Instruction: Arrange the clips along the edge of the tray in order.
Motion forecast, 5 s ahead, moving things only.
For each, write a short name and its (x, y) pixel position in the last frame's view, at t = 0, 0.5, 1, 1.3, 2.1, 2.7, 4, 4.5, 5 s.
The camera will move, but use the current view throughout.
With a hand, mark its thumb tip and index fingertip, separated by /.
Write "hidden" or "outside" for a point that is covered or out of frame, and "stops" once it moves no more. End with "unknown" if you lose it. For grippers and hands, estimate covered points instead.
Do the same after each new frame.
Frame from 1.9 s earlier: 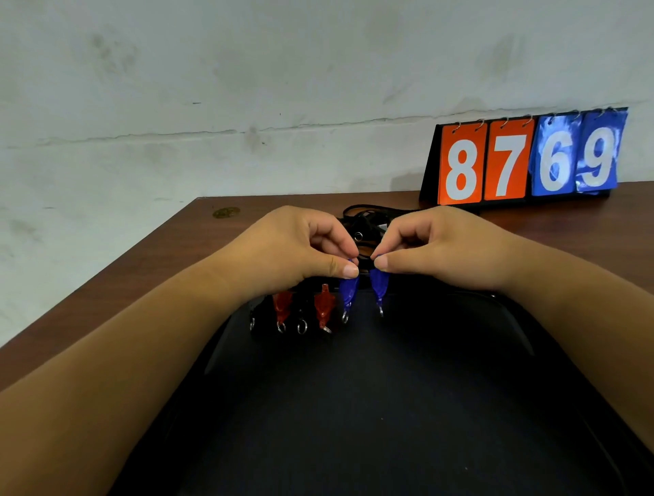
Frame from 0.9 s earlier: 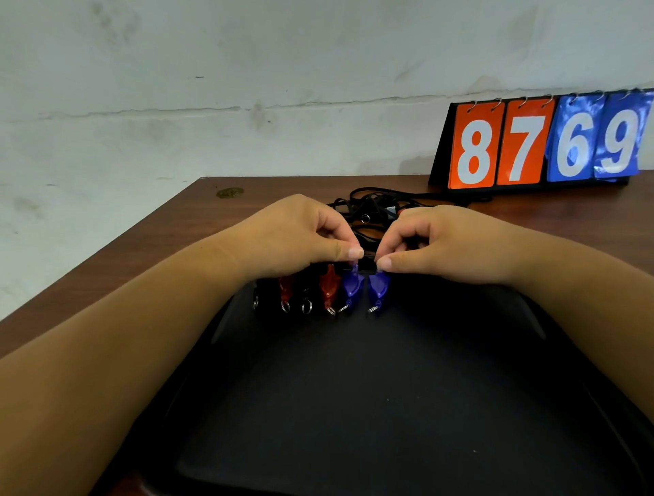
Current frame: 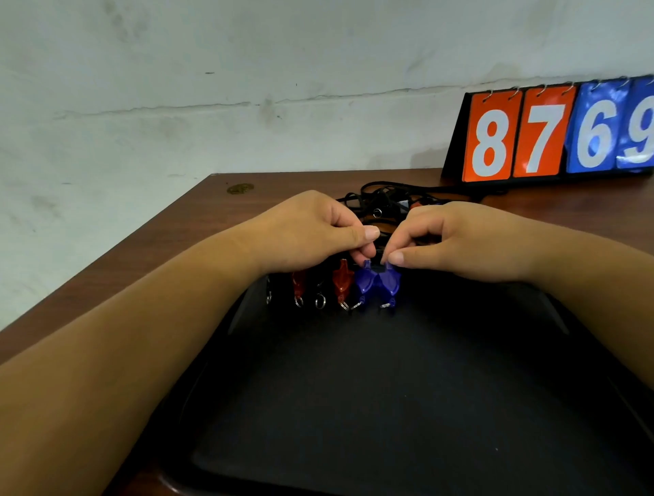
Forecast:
black plastic whistle: (396, 206) (396, 206) (396, 206) (400, 193) (411, 154) (400, 218) (416, 280) stops
blue plastic whistle: hidden (451, 213) (451, 213) (450, 207) (465, 175) (437, 209) (455, 289) (456, 292) (447, 285)
left hand: (374, 226)/(371, 250) (366, 204)/(369, 225) (405, 182)/(413, 187) (407, 203)/(409, 200) (403, 141)/(404, 142) (392, 212)/(403, 200) (408, 261)/(423, 255) (425, 263)/(432, 250) (413, 241)/(432, 241)
right hand: (391, 254)/(382, 258) (463, 186)/(448, 191) (455, 200)/(443, 194) (449, 212)/(443, 197) (461, 168)/(458, 154) (432, 192)/(428, 186) (447, 263)/(431, 259) (451, 273)/(438, 267) (444, 255)/(436, 263)

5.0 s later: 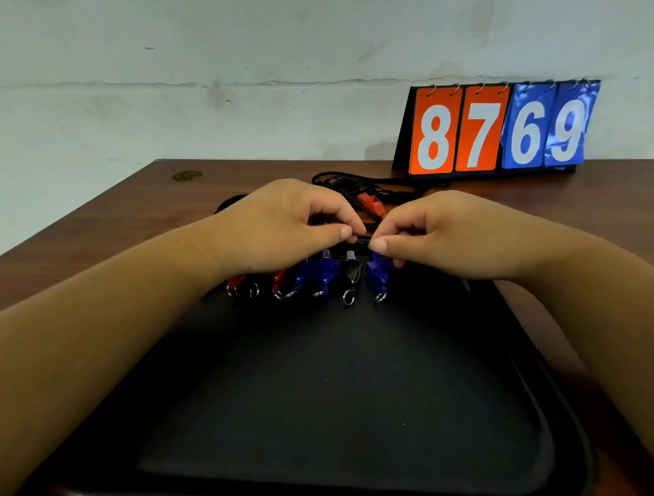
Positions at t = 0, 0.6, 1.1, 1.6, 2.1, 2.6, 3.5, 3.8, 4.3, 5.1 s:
red plastic whistle: (372, 205) (372, 205) (372, 205) (372, 205) (373, 204) (389, 181) (392, 188) (393, 190) (397, 244) (401, 271)
left hand: (348, 230)/(366, 229) (357, 266)/(366, 240) (347, 215)/(356, 210) (395, 179)/(402, 184) (364, 203)/(373, 197) (380, 182)/(394, 176) (271, 171)/(289, 179) (271, 202)/(284, 205) (273, 217)/(289, 216) (271, 209)/(284, 214)
right hand: (376, 243)/(370, 251) (377, 253)/(372, 253) (408, 191)/(402, 198) (421, 183)/(413, 191) (417, 182)/(411, 194) (394, 186)/(396, 183) (391, 199)/(390, 188) (390, 200)/(377, 172) (388, 222)/(388, 222) (392, 248)/(385, 251)

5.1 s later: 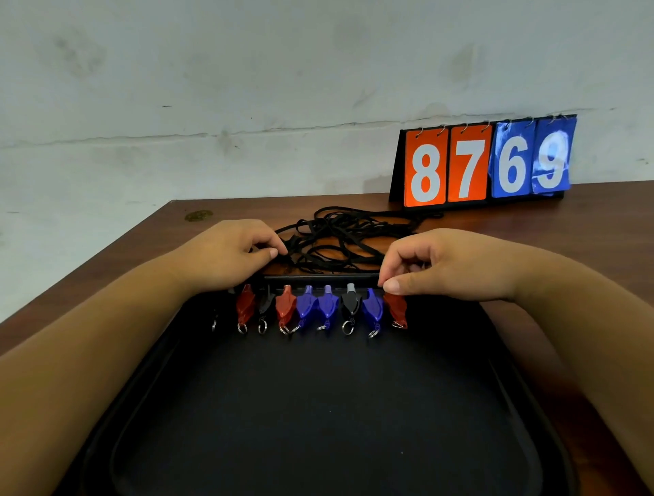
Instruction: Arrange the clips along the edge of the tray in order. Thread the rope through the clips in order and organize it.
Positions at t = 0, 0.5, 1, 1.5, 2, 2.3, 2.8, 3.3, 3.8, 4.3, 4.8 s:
black lanyard with thin loop: hidden hidden hidden hidden hidden hidden hidden (341, 233) (335, 200) (324, 199) (330, 231)
left hand: (276, 248)/(288, 251) (275, 247)/(288, 246) (278, 247)/(289, 246) (289, 252)/(307, 252) (288, 256)/(314, 264) (287, 254)/(309, 262) (303, 260)/(308, 257) (320, 227)/(326, 224) (257, 195)/(261, 198) (221, 198)/(225, 199) (239, 198)/(246, 192)
right hand: (387, 282)/(382, 285) (384, 280)/(383, 282) (368, 294)/(365, 283) (383, 236)/(380, 244) (385, 239)/(377, 242) (376, 241)/(367, 246) (370, 246)/(352, 247) (358, 244)/(355, 240) (412, 200)/(405, 206) (426, 201)/(420, 209) (402, 205)/(385, 194)

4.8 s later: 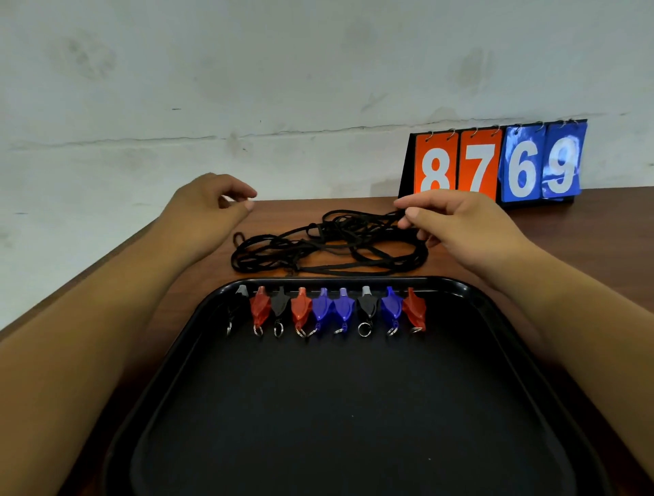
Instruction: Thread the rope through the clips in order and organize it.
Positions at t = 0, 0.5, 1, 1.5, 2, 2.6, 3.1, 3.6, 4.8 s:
black lanyard with thin loop: (342, 234) (365, 239) (353, 242) (358, 232) (358, 221) (362, 215) (363, 208) (345, 193) (324, 212)
left hand: (251, 200)/(258, 194) (353, 244)/(361, 219) (346, 224)/(345, 216) (336, 219)/(337, 210) (329, 208)/(330, 202) (312, 193)/(313, 186) (307, 188)/(307, 177) (250, 172)/(248, 165) (184, 204)/(176, 197)
right hand: (415, 208)/(398, 197) (371, 226)/(370, 222) (364, 246)/(347, 212) (358, 243)/(345, 232) (368, 234)/(350, 242) (369, 236)/(371, 228) (376, 230)/(368, 231) (406, 212)/(388, 216) (468, 208)/(459, 226)

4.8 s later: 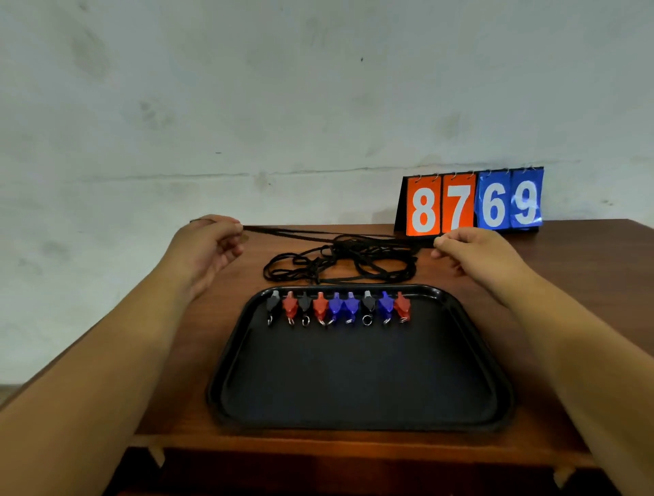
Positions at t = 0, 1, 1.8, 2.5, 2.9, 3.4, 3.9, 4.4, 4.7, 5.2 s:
black lanyard with thin loop: (337, 237) (349, 329) (350, 336) (352, 342) stops
black lanyard with metal ring: hidden hidden hidden hidden hidden hidden (348, 252) (436, 247) (465, 256) (442, 247)
left hand: (241, 230)/(237, 225) (212, 318)/(225, 320) (205, 326)/(223, 327) (219, 294)/(234, 294) (285, 263)/(299, 265) (310, 280)/(325, 280) (353, 233)/(352, 228) (442, 218)/(444, 210) (480, 227)/(476, 221) (444, 192)/(438, 192)
right hand: (439, 236)/(433, 248) (481, 319)/(483, 332) (482, 321)/(485, 333) (492, 298)/(484, 306) (465, 266)/(452, 274) (471, 265)/(461, 275) (471, 262)/(460, 274) (462, 254)/(462, 238) (467, 250)/(462, 248) (496, 263)/(488, 261)

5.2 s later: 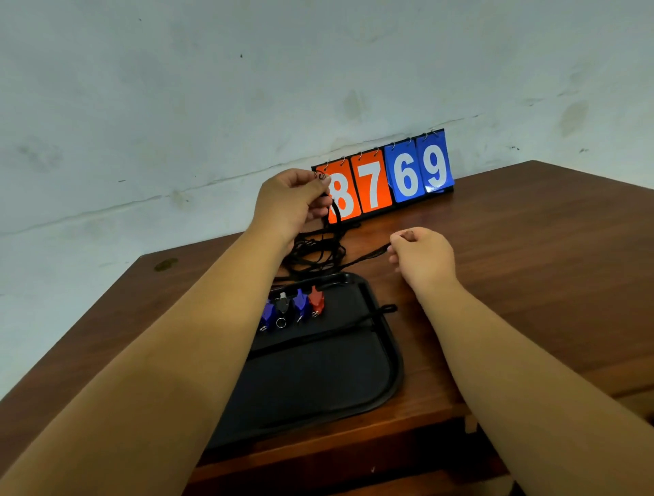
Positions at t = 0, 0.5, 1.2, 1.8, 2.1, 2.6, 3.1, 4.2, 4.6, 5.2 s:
black lanyard with metal ring: (338, 235) (363, 236) (312, 223) (249, 240) (241, 238) (198, 232) (140, 248) (173, 268) (187, 294) (245, 333)
black cord lanyard: (366, 257) hidden hidden hidden hidden (387, 253) (369, 261) stops
left hand: (325, 182)/(322, 183) (361, 201)/(361, 192) (240, 185)/(242, 181) (126, 219)/(129, 218) (92, 216)/(95, 215) (64, 191)/(70, 193) (72, 140)/(80, 142) outside (40, 286)/(43, 279) (103, 363)/(119, 357)
right hand: (397, 237)/(393, 235) (349, 239)/(345, 216) (368, 259)/(358, 255) (353, 258)/(352, 267) (361, 258)/(353, 259) (415, 236)/(407, 241) (376, 227)/(392, 214) (113, 210)/(108, 240) (295, 298)/(292, 317) (368, 300)/(359, 297)

